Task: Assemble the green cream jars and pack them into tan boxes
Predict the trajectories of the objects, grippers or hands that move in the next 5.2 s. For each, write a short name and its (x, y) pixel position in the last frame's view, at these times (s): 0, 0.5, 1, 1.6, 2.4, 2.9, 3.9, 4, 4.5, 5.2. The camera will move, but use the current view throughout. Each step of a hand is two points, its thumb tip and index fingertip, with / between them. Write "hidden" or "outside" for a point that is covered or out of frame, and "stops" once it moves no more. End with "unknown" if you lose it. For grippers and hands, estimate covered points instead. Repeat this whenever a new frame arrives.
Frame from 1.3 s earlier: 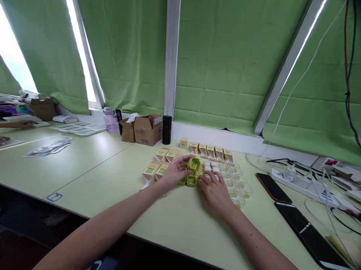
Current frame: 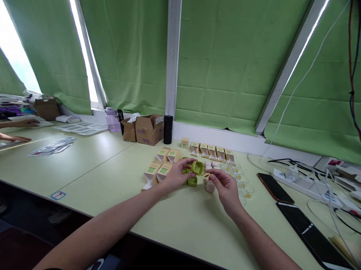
green jar lid: (198, 168) (200, 172) (201, 172) (200, 177) (201, 179) (201, 174) (203, 177) stops
small yellow ring handle: (206, 176) (212, 175) (209, 176) (204, 178) hidden hidden (199, 176) stops
left hand: (198, 176)/(197, 162) (199, 180)/(200, 165) (200, 181)/(201, 165) (201, 185)/(204, 171) (202, 188)/(204, 173) (198, 182)/(201, 167) (198, 177)/(198, 178) stops
right hand: (209, 174)/(207, 173) (214, 170)/(214, 178) (208, 176)/(209, 174) (210, 178)/(204, 177) (207, 178)/(205, 181) (208, 183)/(205, 170) (206, 182)/(205, 173) stops

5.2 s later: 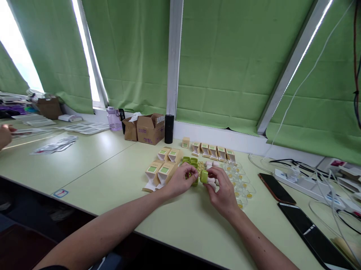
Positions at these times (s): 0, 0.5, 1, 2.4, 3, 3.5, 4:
left hand: (198, 175)/(197, 177) (198, 175)/(197, 177) (195, 170)/(195, 171) (202, 182)/(204, 169) (202, 182)/(204, 168) (202, 182)/(204, 166) (199, 182)/(208, 171)
right hand: (207, 181)/(206, 172) (207, 181)/(207, 172) (209, 181)/(208, 170) (208, 182)/(201, 174) (208, 182)/(202, 176) (208, 182)/(203, 175) (213, 172)/(211, 179)

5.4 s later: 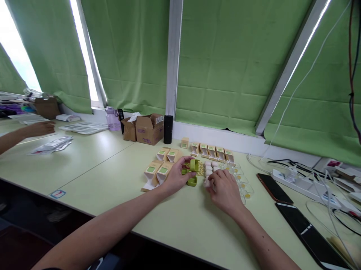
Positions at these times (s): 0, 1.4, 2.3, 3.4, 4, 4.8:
green jar lid: (194, 165) (197, 169) (200, 176) (202, 175) (199, 170) (198, 174)
small yellow ring handle: (188, 164) (191, 169) (194, 175) (197, 174) hidden hidden
white rounded jar insert: (208, 184) (209, 174) (206, 178) (208, 177) (203, 174) (201, 178)
left hand: (197, 173)/(194, 160) (195, 178)/(197, 164) (198, 185)/(201, 171) (203, 183)/(203, 168) (201, 181)/(202, 164) (205, 178)/(205, 169)
right hand: (211, 186)/(209, 182) (209, 176)/(207, 169) (206, 177)/(203, 177) (207, 173)/(204, 172) (203, 176)/(205, 176) (204, 182)/(199, 174)

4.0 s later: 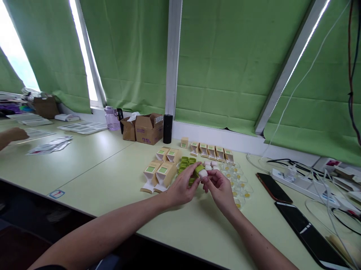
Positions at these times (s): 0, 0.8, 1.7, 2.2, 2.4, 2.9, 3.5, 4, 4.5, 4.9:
small yellow ring handle: hidden hidden hidden hidden hidden hidden hidden hidden (198, 173) (190, 164)
white rounded jar insert: (203, 174) (201, 178) (201, 177) (200, 177) (200, 177) (200, 175) (201, 174) (207, 172) (203, 168) (201, 166)
left hand: (200, 180)/(201, 163) (204, 177)/(204, 168) (203, 178)/(204, 167) (206, 178)/(205, 167) (206, 178)/(206, 169) (205, 177)/(205, 167) (203, 175)/(205, 165) (197, 180)/(207, 169) (198, 178)/(203, 167) (198, 172)/(195, 160)
right hand: (203, 176)/(204, 176) (204, 182)/(199, 173) (205, 181)/(200, 172) (204, 181)/(198, 170) (204, 181)/(198, 171) (204, 181)/(200, 168) (204, 180)/(204, 168) (208, 171)/(207, 169) (214, 169)/(207, 176) (226, 172)/(225, 172)

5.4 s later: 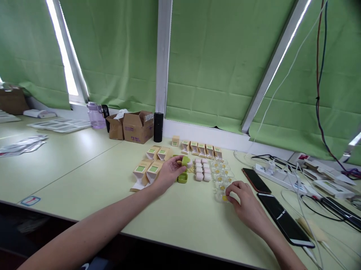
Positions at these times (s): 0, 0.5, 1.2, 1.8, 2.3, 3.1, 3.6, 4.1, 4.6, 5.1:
green jar lid: (185, 160) (182, 157) (181, 160) (183, 161) (187, 164) (188, 165) (190, 168) (189, 171) (192, 169) (194, 169)
small yellow ring handle: (179, 162) (177, 159) (176, 160) (178, 161) (180, 163) (182, 165) (184, 166) (186, 168) (191, 164) (193, 163)
white rounded jar insert: (189, 162) (186, 160) (185, 162) (187, 164) (190, 168) (191, 169) hidden hidden hidden hidden
clear jar with yellow sticker: (222, 197) (204, 160) (198, 172) (195, 170) (193, 170) (192, 171) (194, 172) stops
left hand: (188, 167)/(185, 157) (183, 161)/(181, 154) (183, 162)/(183, 158) (185, 163)/(185, 160) (188, 167)/(186, 162) (191, 170)/(187, 163) (192, 174)/(190, 165) stops
right hand: (229, 195)/(227, 197) (211, 162)/(209, 157) (195, 176)/(196, 164) (195, 169)/(199, 163) (194, 170)/(199, 164) (192, 172)/(197, 164) (190, 176)/(195, 164) (188, 179)/(193, 165) (192, 173)/(196, 164) (194, 171)/(196, 164)

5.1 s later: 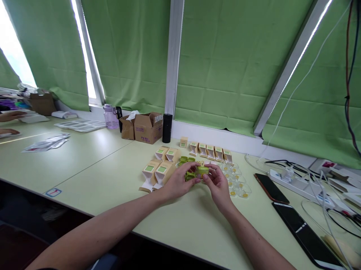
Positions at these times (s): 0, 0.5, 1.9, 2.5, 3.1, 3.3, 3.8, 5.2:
green jar lid: (203, 171) (204, 168) (200, 185) (201, 190) stops
small yellow ring handle: (202, 165) hidden (200, 182) (201, 187) stops
clear jar with yellow sticker: (204, 176) (205, 173) (200, 192) (201, 198) stops
open tan box: (193, 149) (193, 149) (193, 149) (193, 149) (193, 149) (195, 147) hidden (215, 163)
left hand: (201, 179)/(200, 166) (200, 179)/(199, 164) (201, 197)/(204, 183) (202, 202)/(206, 185) (194, 154)/(197, 149) (197, 155)/(196, 150) unknown
right hand: (204, 174)/(205, 166) (213, 169)/(206, 166) (220, 167)/(218, 165) (219, 168)/(217, 165) (221, 167)/(217, 165) (221, 167)/(218, 164) (221, 167)/(219, 164) (210, 171)/(216, 162)

